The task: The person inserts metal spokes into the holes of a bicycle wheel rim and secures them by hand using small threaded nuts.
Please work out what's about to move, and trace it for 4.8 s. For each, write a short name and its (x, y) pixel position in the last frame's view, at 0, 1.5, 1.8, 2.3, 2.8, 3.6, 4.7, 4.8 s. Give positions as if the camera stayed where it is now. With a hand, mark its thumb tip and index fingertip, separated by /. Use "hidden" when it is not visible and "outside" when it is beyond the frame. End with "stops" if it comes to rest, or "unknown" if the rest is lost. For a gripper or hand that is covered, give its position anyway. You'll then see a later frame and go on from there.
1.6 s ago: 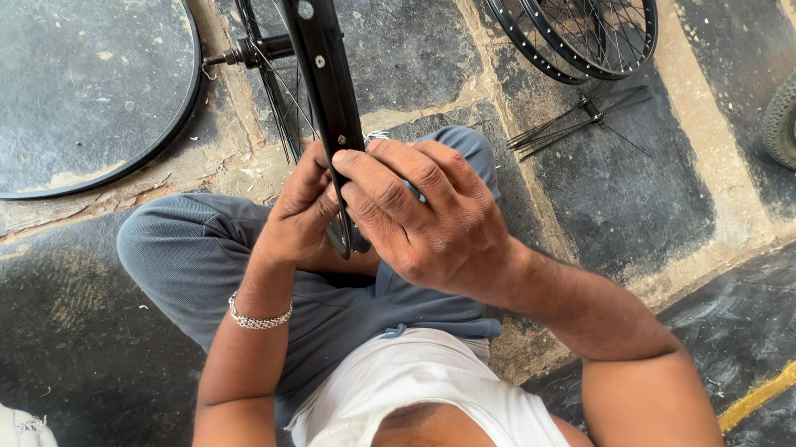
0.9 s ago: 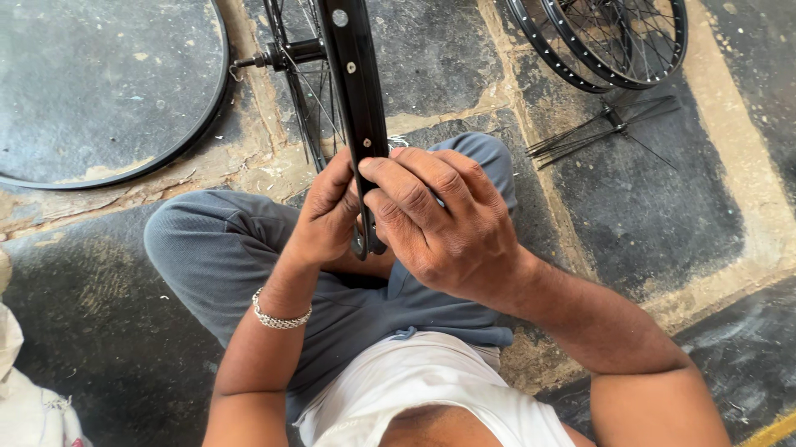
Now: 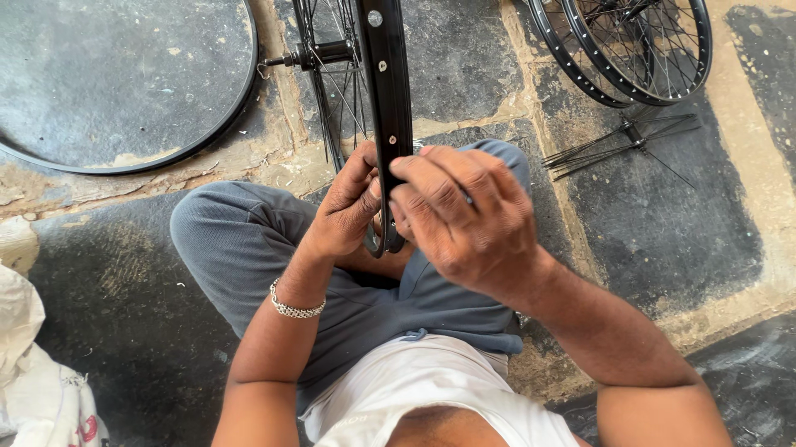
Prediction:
black spoked bicycle wheel: (364, 87) (367, 113) (360, 117) (337, 114) (331, 115) (333, 114) (364, 75) (362, 80)
left hand: (384, 184)/(401, 156) (401, 181)/(423, 162) (410, 185)/(428, 172) (396, 180)/(419, 169) (397, 175)/(417, 169) (398, 166)/(416, 169) (353, 72)/(315, 45) (326, 76)/(299, 64)
right hand: (390, 202)/(398, 180) (408, 205)/(414, 194) (401, 200)/(419, 194) (397, 198)/(412, 187) (391, 204)/(406, 195) (389, 199)/(407, 182) (423, 146)/(451, 94) (421, 141)/(449, 84)

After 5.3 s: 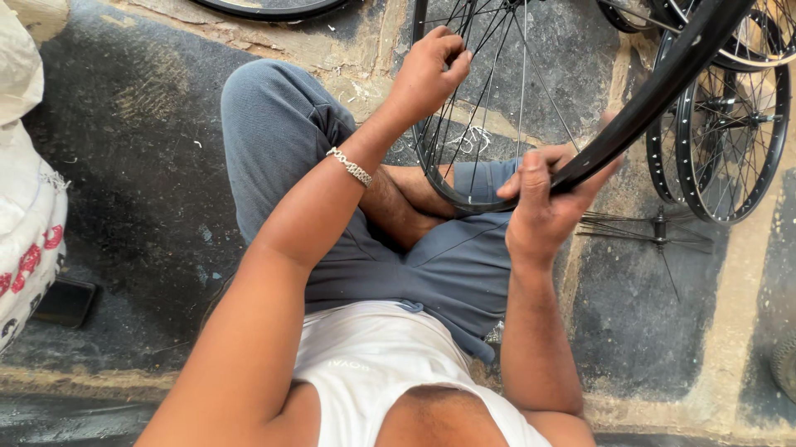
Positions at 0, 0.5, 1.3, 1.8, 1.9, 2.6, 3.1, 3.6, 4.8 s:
black spoked bicycle wheel: (547, 68) (551, 81) (563, 102) (560, 104) (562, 102) (557, 90) (563, 94) (515, 108) (562, 101)
left hand: (466, 54)/(455, 60) (519, 64)/(518, 91) (459, 47)/(471, 27) (460, 54)/(460, 36) (461, 62)/(458, 42) (449, 79)/(442, 80) (522, 87)/(532, 88) (469, 80)/(481, 94) (560, 105)/(585, 87)
right hand: (540, 153)/(617, 129) (517, 160)/(529, 147) (522, 164)/(517, 162) (523, 162)/(518, 160) (522, 162)/(518, 160) (522, 162)/(521, 155) (522, 160)/(525, 152) (567, 260)/(586, 257) (499, 304)/(501, 301)

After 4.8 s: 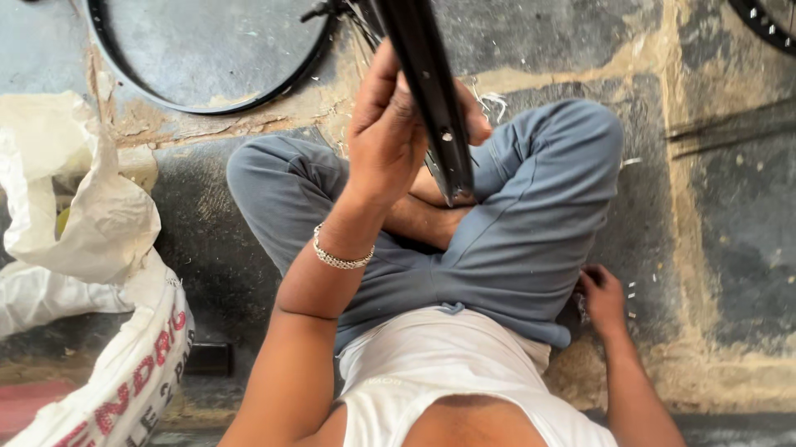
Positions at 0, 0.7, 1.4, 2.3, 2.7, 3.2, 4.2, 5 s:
black spoked bicycle wheel: (410, 68) (412, 51) (372, 45) (361, 31) (357, 29) (359, 26) outside outside
small silver spoke nut: hidden (651, 165) (440, 93) hidden hidden hidden hidden hidden
left hand: (403, 75)/(433, 39) (427, 71)/(473, 63) (415, 75)/(458, 68) (417, 67)/(458, 62) (431, 87)/(467, 65) (438, 76)/(480, 52) (461, 76)/(501, 54) (466, 87)/(502, 59)
right hand: (583, 272)/(584, 267) (658, 178)/(658, 167) (448, 107)/(457, 86) (434, 96)/(432, 82) (449, 100)/(443, 86) (452, 97)/(467, 81) (514, 109)/(514, 93) (498, 116)/(501, 89)

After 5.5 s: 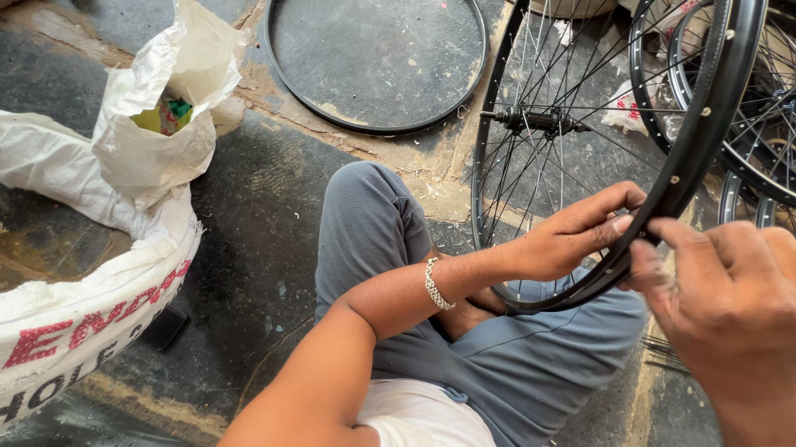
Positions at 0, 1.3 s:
black spoked bicycle wheel: (597, 134) (596, 167)
left hand: (629, 220)/(651, 219) (621, 203)/(639, 222)
right hand: (649, 249)/(668, 237) (489, 387)/(482, 379)

